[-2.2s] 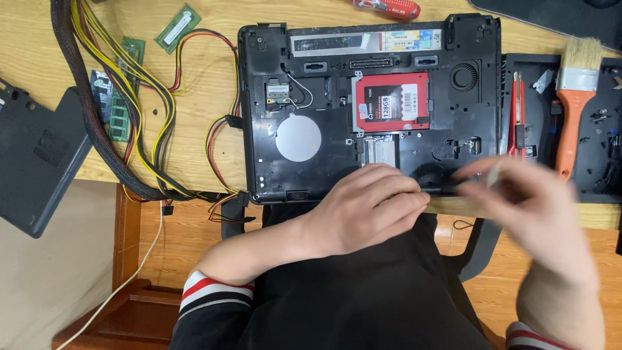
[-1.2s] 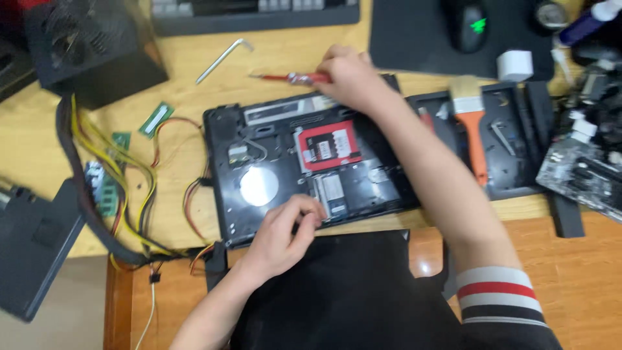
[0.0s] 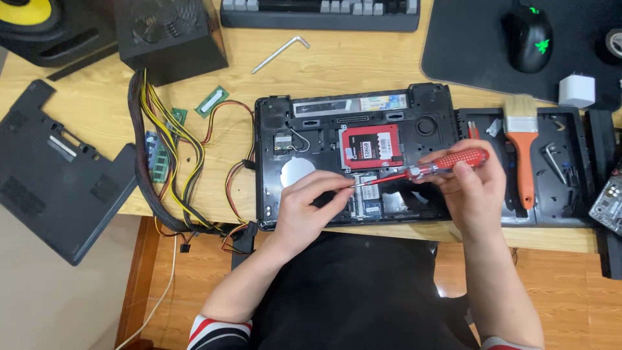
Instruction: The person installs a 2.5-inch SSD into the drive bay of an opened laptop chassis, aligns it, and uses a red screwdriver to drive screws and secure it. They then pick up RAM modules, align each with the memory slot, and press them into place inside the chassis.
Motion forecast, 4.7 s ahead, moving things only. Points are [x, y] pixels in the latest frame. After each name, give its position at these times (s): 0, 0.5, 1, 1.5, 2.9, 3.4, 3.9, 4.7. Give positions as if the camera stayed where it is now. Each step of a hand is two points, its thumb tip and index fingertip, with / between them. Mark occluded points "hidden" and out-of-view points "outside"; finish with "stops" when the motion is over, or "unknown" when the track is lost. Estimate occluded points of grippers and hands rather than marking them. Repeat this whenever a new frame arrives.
red screwdriver: [428, 170] [424, 164] [431, 163] [355, 202] [403, 208] [399, 212] [445, 196] [435, 190]
tiny screw: hidden [357, 181] [357, 182] hidden hidden hidden [363, 193] [365, 197]
left hand: [348, 193]/[349, 182] [349, 189]/[350, 177] [350, 190]/[351, 178] [344, 187]/[352, 185] [364, 231]/[376, 224] [377, 237]/[382, 228] [355, 202]/[357, 192] [356, 202]/[360, 191]
right hand: [459, 163]/[453, 149] [463, 162]/[461, 154] [468, 166]/[468, 156] [371, 229]/[368, 206] [427, 208]/[417, 190] [399, 218]/[399, 202] [453, 202]/[454, 183] [432, 196]/[434, 178]

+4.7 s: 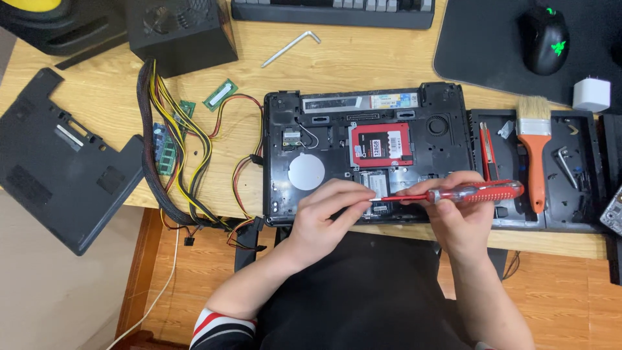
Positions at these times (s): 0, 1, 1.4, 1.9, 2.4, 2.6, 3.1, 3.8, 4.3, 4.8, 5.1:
red screwdriver: [449, 195] [484, 103] [412, 75] [391, 69] [376, 75] [388, 65] [441, 76] outside outside outside outside
tiny screw: [374, 199] [359, 129] [354, 105] [348, 101] [351, 103] [352, 104] hidden hidden hidden hidden hidden
left hand: [365, 204]/[369, 193] [350, 155]/[351, 129] [351, 160]/[351, 125] [352, 155]/[351, 119] [352, 156]/[354, 120] [351, 157]/[356, 121] [378, 128]/[374, 114] [559, 165]/[551, 157] [567, 166]/[575, 164] [567, 156]/[578, 155] [562, 148]/[568, 145]
right hand: [442, 200]/[445, 182] [459, 106]/[467, 94] [397, 81]/[405, 68] [377, 83]/[381, 68] [362, 93]/[373, 69] [378, 74]/[389, 62] [421, 92]/[432, 80] outside outside outside outside

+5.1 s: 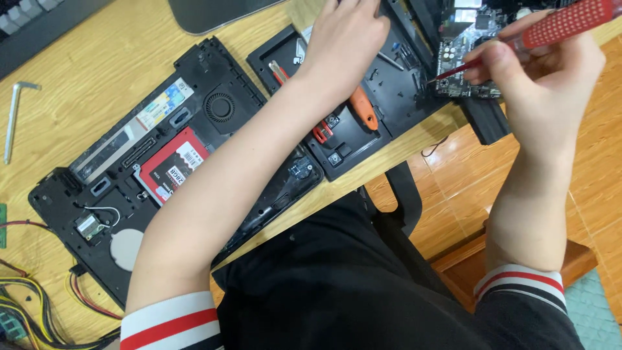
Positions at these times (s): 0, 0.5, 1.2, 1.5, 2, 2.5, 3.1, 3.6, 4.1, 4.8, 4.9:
red screwdriver: [520, 45] [512, 51] [516, 54] [521, 49] [395, 166] [315, 207] [322, 182] [292, 189] [286, 175] [166, 161] [166, 161]
tiny screw: hidden hidden hidden hidden hidden [212, 248] [213, 246] [213, 242] [230, 216] [157, 217] [158, 216]
left hand: [371, 38]/[374, 30] [378, 24]/[380, 20] [370, 1]/[359, 9] [279, 87]/[268, 86] [242, 230]/[233, 217] [217, 257]/[198, 250] [220, 258]/[201, 251] [220, 253]/[202, 245] [121, 277]/[88, 249] [163, 220]/[155, 201] [164, 219]/[156, 199]
right hand: [500, 52]/[510, 40] [490, 54]/[498, 50] [491, 55]/[501, 49] [495, 53]/[503, 46] [371, 164]/[387, 145] [307, 229]/[307, 180] [317, 205]/[323, 154] [282, 210]/[297, 167] [274, 180]/[285, 149] [165, 176]/[154, 162] [165, 178]/[152, 163]

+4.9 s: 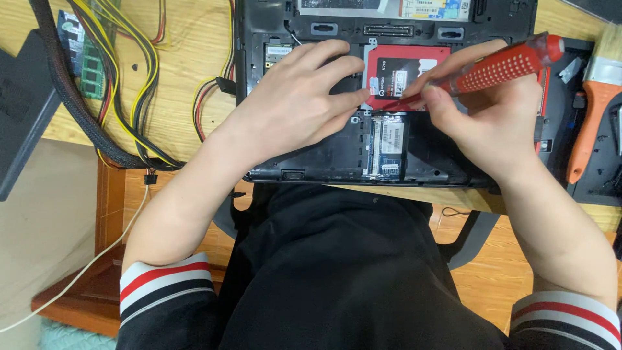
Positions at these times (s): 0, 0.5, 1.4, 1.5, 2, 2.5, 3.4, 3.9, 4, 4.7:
red screwdriver: [462, 81] [407, 90] [403, 100] [413, 85] [425, 84] [427, 84] [427, 89] [452, 76] [452, 74] [413, 53]
left hand: [346, 115]/[363, 91] [348, 102]/[365, 80] [443, 138]/[457, 84] [441, 114]/[447, 57] [441, 110]/[456, 49] [444, 99]/[465, 58] [441, 97]/[441, 71] [453, 76]/[458, 51] [448, 73]/[456, 45] [398, 49]/[386, 21]
right hand: [429, 90]/[443, 68] [380, 118]/[399, 83] [382, 122]/[380, 80] [385, 122]/[389, 76] [389, 125]/[395, 73] [395, 106]/[405, 57] [403, 136]/[424, 54] outside outside outside

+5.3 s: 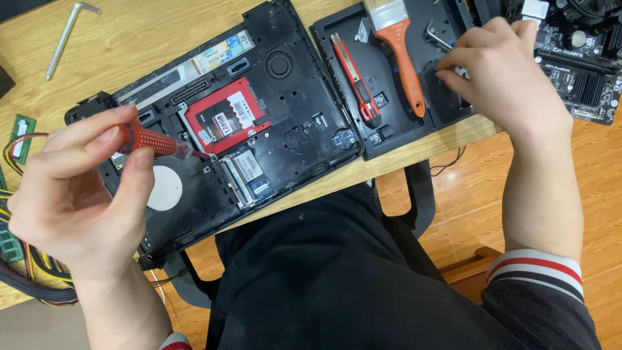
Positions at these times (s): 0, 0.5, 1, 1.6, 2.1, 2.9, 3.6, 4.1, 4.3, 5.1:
red screwdriver: [167, 146] [162, 150] [168, 154] [140, 197] [289, 215] [302, 236] [341, 185] [383, 164] [383, 159] [382, 158]
tiny screw: hidden hidden hidden hidden [325, 218] hidden hidden [295, 189] [301, 187] [296, 182]
left hand: [145, 156]/[113, 157] [137, 157]/[98, 153] [148, 159]/[109, 156] [182, 195]/[110, 189] [318, 228]/[310, 216] [303, 232]/[293, 230] [267, 207]/[259, 206] [286, 201]/[287, 187] [291, 197]/[294, 181] [286, 194]/[289, 179]
right hand: [446, 75]/[451, 68] [441, 75]/[446, 69] [442, 67]/[445, 67] [438, 110]/[440, 111] [335, 224]/[333, 213] [326, 223]/[317, 215] [328, 211]/[319, 194] [364, 180]/[368, 153] [367, 175]/[371, 147] [363, 175]/[372, 147]

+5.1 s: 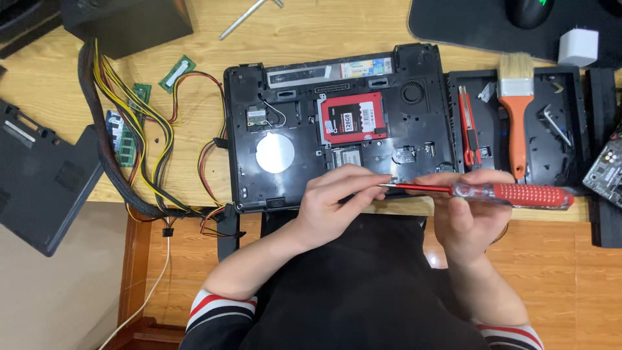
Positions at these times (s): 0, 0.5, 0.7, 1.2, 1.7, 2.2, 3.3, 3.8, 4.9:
red screwdriver: [478, 192] [482, 190] [481, 188] [481, 192] [476, 194] [470, 190] [472, 206] [474, 210] [479, 210]
tiny screw: [391, 182] [392, 181] [391, 182] [388, 184] [382, 186] [373, 181] [374, 186] stops
left hand: [376, 188]/[387, 176] [378, 191]/[385, 174] [378, 192]/[385, 175] [378, 191]/[384, 180] [374, 196]/[382, 183] [363, 181]/[380, 172] [367, 187]/[376, 182] [369, 187]/[377, 183] [375, 204]/[382, 163]
right hand: [457, 200]/[469, 179] [458, 198]/[471, 177] [455, 196]/[468, 176] [457, 197]/[473, 178] [454, 203]/[467, 182] [448, 197]/[462, 179] [444, 212]/[469, 190] [440, 209]/[469, 193] [448, 199]/[477, 192]

